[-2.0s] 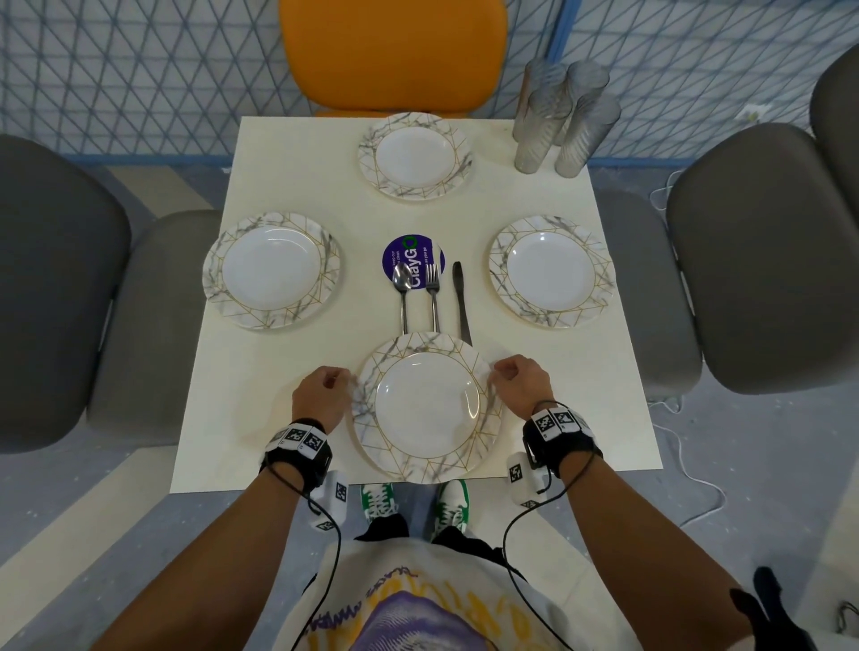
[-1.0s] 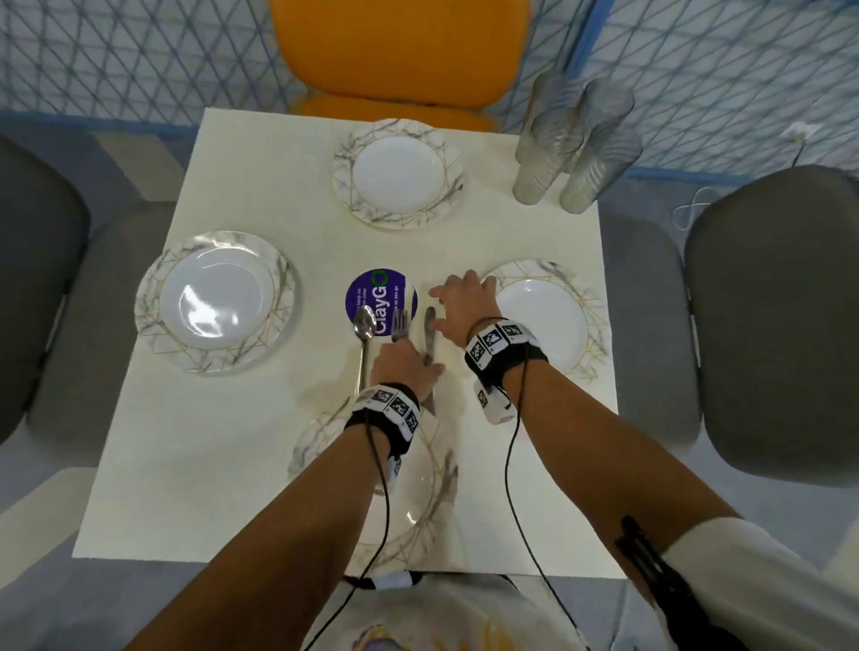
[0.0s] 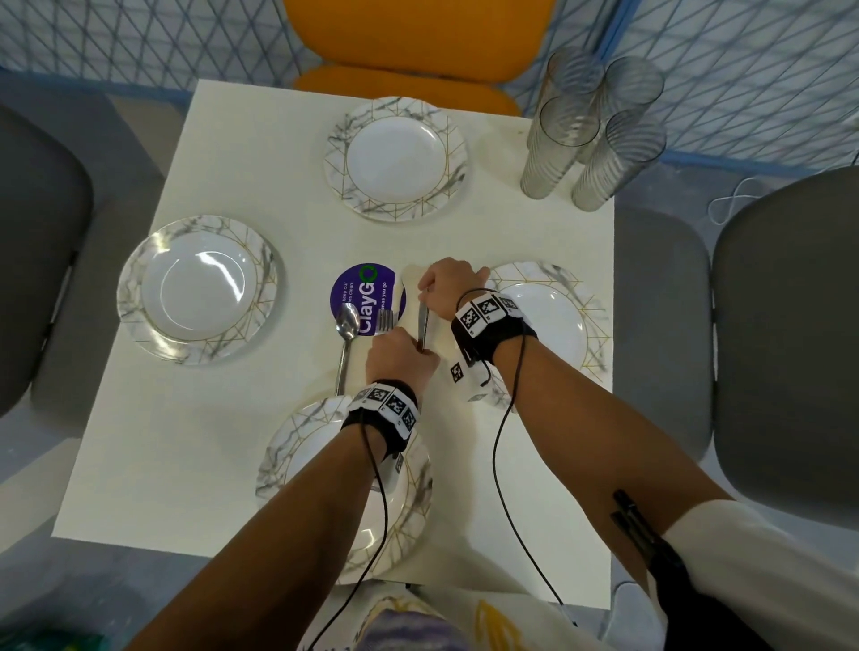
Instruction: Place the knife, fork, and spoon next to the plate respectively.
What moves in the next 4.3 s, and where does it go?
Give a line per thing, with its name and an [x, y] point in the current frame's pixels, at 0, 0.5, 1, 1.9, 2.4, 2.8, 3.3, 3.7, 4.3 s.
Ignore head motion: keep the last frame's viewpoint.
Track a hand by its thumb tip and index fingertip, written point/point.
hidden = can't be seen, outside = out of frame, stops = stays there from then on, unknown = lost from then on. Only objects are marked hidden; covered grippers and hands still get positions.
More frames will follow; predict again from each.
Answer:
silver table knife: hidden hidden hidden [456, 469] [457, 483] [453, 488] [447, 516] stops
silver table knife: hidden hidden hidden hidden hidden hidden [390, 347] [425, 346] [503, 286]
silver table knife: [423, 329] [425, 329] [389, 325] [363, 379] [361, 382] [363, 385] [367, 332] [341, 283] [439, 232]
left hand: [431, 354]/[422, 364] [432, 327]/[427, 336] [381, 343]/[395, 344] [361, 402]/[366, 407] [358, 404]/[365, 409] [362, 412]/[364, 418] [371, 392]/[370, 384] [348, 313]/[350, 327] [440, 256]/[439, 270]
right hand: [421, 295]/[420, 292] [432, 264]/[424, 258] [385, 304]/[403, 296] [458, 474]/[451, 473] [442, 482]/[453, 491] [446, 473]/[454, 491] [347, 432]/[361, 438] [395, 432]/[403, 430] [558, 323]/[557, 316]

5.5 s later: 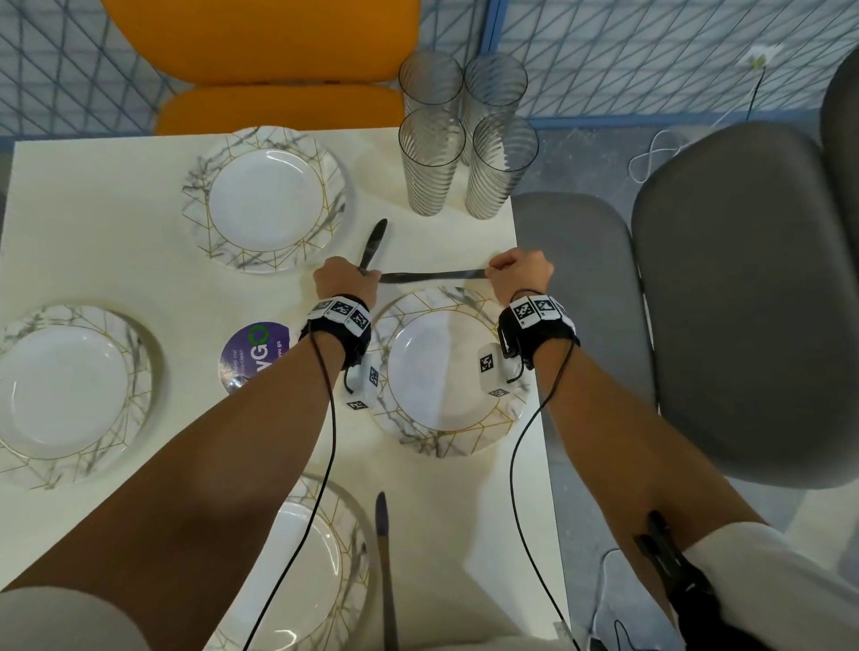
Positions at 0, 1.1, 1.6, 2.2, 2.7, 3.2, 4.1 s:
silver table knife: [436, 275] [460, 270] stops
silver table knife: hidden [318, 271] [141, 298] [80, 275] [147, 271] [160, 270] [141, 199]
silver table knife: [370, 250] hidden [32, 345] [7, 190] [150, 244] [142, 239] outside
left hand: [377, 273]/[361, 286] [317, 299]/[324, 309] [94, 341]/[76, 331] [68, 217]/[54, 195] [166, 267]/[157, 262] [162, 265]/[149, 262] [12, 266]/[18, 270]
right hand: [495, 267]/[492, 265] [331, 238]/[348, 238] [205, 238]/[215, 240] [114, 340]/[117, 331] [160, 318]/[163, 315] [182, 319]/[185, 304] [161, 264]/[163, 225]

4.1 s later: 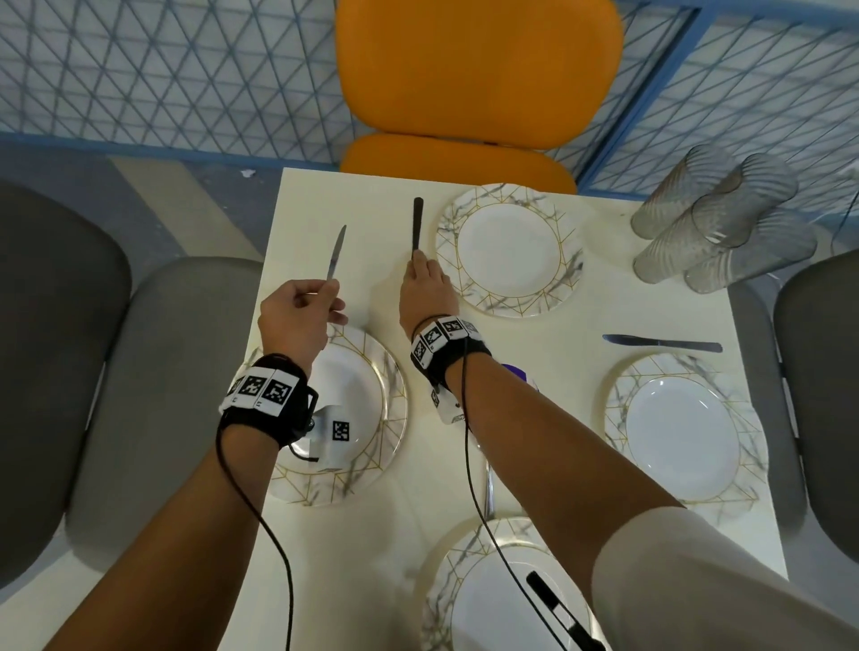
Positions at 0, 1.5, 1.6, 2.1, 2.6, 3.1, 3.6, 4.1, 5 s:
silver table knife: [331, 268] [386, 416] [367, 446] [301, 546] [303, 540] [299, 541] [302, 548] stops
silver fork: [529, 461] [529, 461] [529, 461] [529, 461] [529, 461] [529, 461] [529, 461] [526, 461] [535, 421]
left hand: [331, 284]/[330, 288] [333, 442]/[340, 428] [306, 463]/[311, 451] [233, 538]/[223, 539] [234, 524]/[229, 527] [233, 526]/[229, 527] [260, 498]/[258, 499] [508, 451]/[500, 458] [545, 427]/[540, 433]
right hand: [414, 295]/[419, 260] [453, 370]/[451, 368] [446, 408]/[442, 411] [377, 531]/[384, 533] [376, 522]/[379, 527] [371, 522]/[381, 519] [404, 496]/[404, 496] [548, 431]/[544, 417] [563, 378]/[560, 374]

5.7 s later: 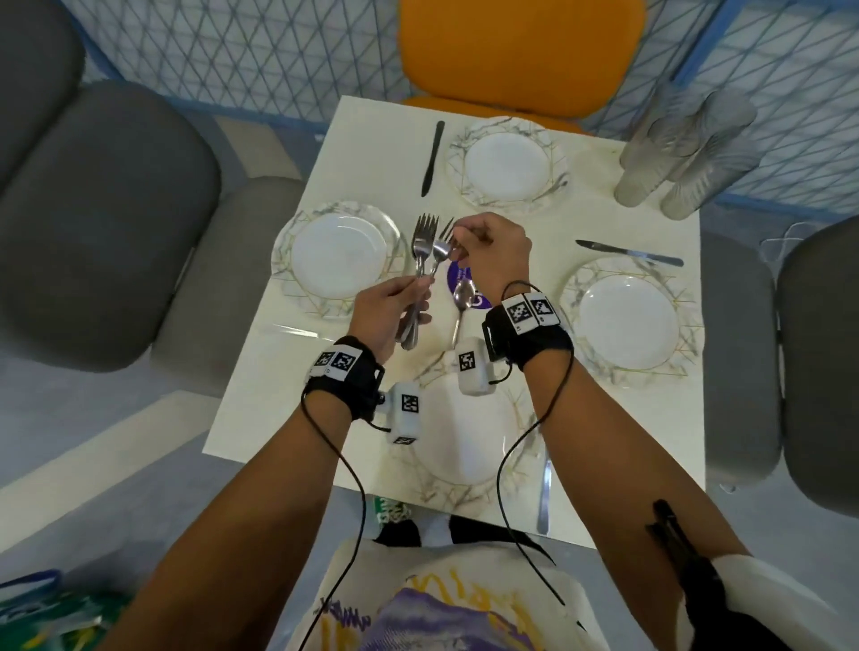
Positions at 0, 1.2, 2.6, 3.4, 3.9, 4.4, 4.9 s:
silver fork: [434, 266] [371, 416] stops
silver fork: hidden hidden [489, 317] [579, 369] [620, 400] stops
silver fork: [417, 278] [309, 347] [433, 276] [529, 333] [572, 373] [565, 372] [565, 370]
left hand: [427, 283]/[431, 286] [317, 352]/[319, 353] [443, 279]/[444, 287] [532, 349]/[523, 356] [570, 388]/[570, 396] stops
right hand: [464, 233]/[458, 232] [385, 365]/[392, 368] [489, 303]/[484, 311] [622, 398]/[619, 382] [659, 409]/[668, 410] [659, 408]/[670, 409] [663, 408]/[675, 411]

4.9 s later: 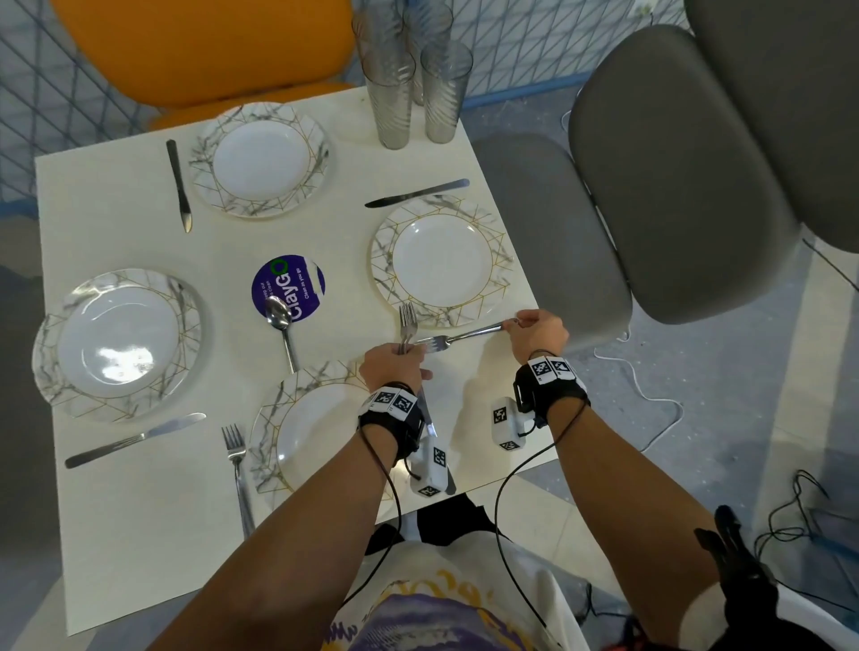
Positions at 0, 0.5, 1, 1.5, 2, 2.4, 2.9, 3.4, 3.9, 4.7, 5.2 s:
silver fork: hidden hidden [263, 312] [212, 250] [319, 156] [340, 141] [334, 144] [336, 138] [339, 146] stops
silver fork: [405, 336] [354, 314] [240, 327] [121, 236] [237, 161] [212, 260] [218, 258] [213, 263] [222, 258] [130, 230] [101, 255]
left hand: [418, 347]/[418, 355] [356, 318]/[364, 336] [239, 340]/[248, 353] [154, 233]/[141, 240] [239, 153]/[257, 170] [220, 249]/[228, 256] [224, 248]/[234, 254] [220, 253]/[230, 260] [223, 259]/[235, 254] [74, 253]/[74, 250] [38, 266]/[36, 268]
right hand: [505, 322]/[518, 318] [397, 272]/[404, 266] [265, 273]/[268, 273] [275, 284]/[268, 265] [328, 186]/[328, 178] [352, 157]/[353, 162] [347, 165]/[356, 159] [352, 164]/[336, 154] [306, 149]/[296, 129] [177, 198]/[165, 190] [125, 243]/[132, 236]

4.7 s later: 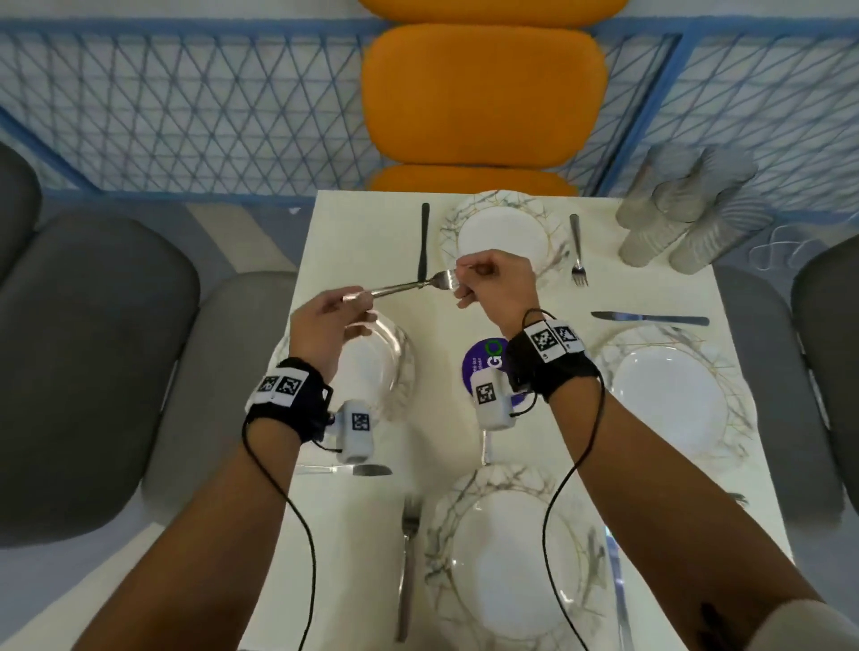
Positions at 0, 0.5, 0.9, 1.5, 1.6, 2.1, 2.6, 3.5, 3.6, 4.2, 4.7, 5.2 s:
silver fork: [403, 287] [346, 288] [348, 297] stops
bunch of silver spoons: [486, 446] [486, 446] [486, 446] [486, 446] [486, 446] [486, 446] [481, 413] [500, 360] [506, 355] [530, 351] [497, 348] [535, 366]
left hand: [368, 302]/[362, 296] [305, 286]/[301, 286] [306, 294]/[302, 294] [309, 294]/[298, 293] [302, 285]/[293, 289] [368, 297]/[369, 306] [467, 401]/[469, 409] [492, 353]/[482, 346] [497, 344]/[499, 339] [529, 346]/[532, 337] [492, 343]/[503, 339] [519, 331]/[516, 333]
right hand: [465, 278]/[460, 270] [381, 290]/[388, 286] [382, 294]/[383, 290] [379, 290]/[386, 288] [390, 284]/[392, 283] [468, 321]/[459, 314] [487, 376]/[491, 367] [519, 317]/[512, 319] [529, 308]/[523, 307] [536, 321]/[541, 320] [575, 329]/[575, 334] [551, 343]/[548, 345]

